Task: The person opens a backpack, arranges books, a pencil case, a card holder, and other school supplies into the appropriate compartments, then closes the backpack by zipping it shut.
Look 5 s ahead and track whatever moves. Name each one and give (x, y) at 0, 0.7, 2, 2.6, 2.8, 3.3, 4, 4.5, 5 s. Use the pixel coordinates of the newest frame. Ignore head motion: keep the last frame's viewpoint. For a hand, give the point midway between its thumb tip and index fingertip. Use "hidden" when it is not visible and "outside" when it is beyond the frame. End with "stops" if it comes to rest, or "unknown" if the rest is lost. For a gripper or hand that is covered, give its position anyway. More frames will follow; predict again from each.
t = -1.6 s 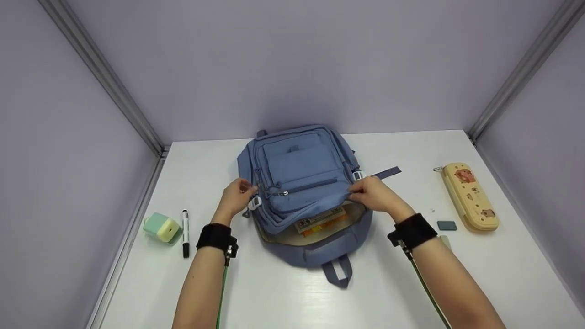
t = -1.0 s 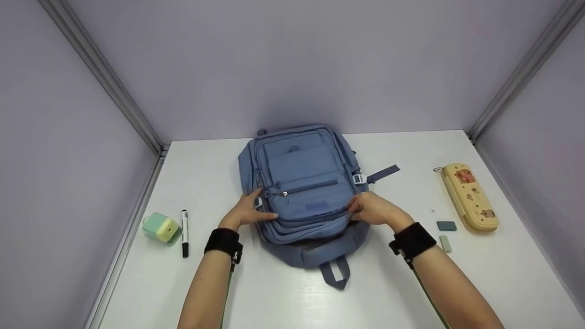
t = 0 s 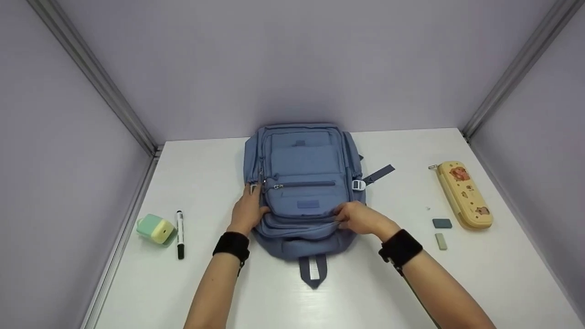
left hand: (267, 194) (262, 194) (285, 207) (287, 208) (288, 207) (290, 207) stops
right hand: (338, 224) (339, 230) (372, 190) (364, 187) (366, 188) (366, 187) (370, 191) (369, 197) (376, 214)

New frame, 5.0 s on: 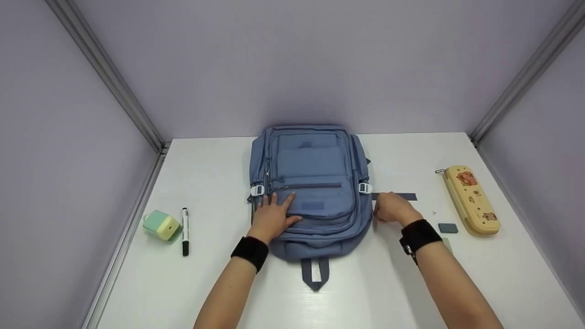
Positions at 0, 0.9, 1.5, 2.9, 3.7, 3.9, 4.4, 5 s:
left hand: (298, 203) (291, 200) (291, 201) (325, 239) (319, 238) (312, 240) (286, 239) (269, 235)
right hand: (381, 217) (367, 237) (349, 249) (330, 235) (337, 231) stops

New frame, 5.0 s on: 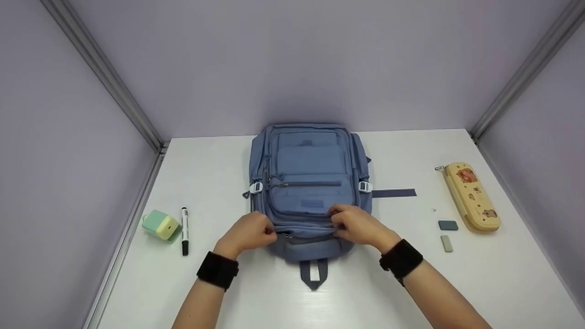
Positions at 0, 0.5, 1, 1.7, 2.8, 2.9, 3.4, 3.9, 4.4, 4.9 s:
left hand: (268, 234) (259, 233) (250, 227) (256, 222) (249, 211) (248, 208) (247, 196) (248, 192) (248, 191) (257, 181)
right hand: (338, 230) (338, 230) (339, 231) (316, 234) (312, 231) (312, 232) (311, 233) (312, 234) (312, 234) (315, 225)

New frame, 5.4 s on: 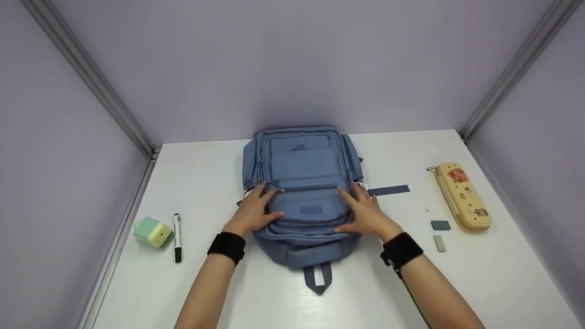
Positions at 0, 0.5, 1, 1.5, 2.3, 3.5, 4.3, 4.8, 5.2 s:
left hand: (280, 198) (285, 214) (267, 186) (265, 182) (259, 182) (258, 196) (257, 213) (256, 229) (260, 242)
right hand: (337, 207) (335, 216) (333, 221) (333, 221) (329, 217) (324, 219) stops

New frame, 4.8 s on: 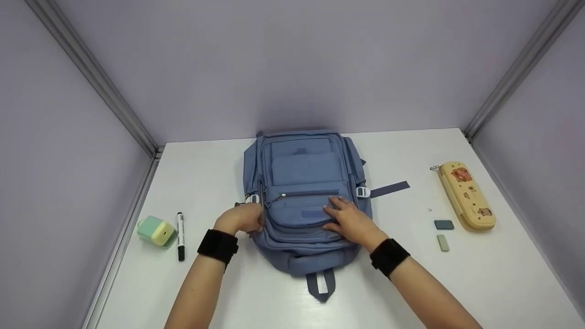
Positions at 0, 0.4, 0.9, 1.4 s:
left hand: (258, 228) (262, 240) (294, 238) (297, 232)
right hand: (324, 215) (324, 215) (324, 215) (305, 231)

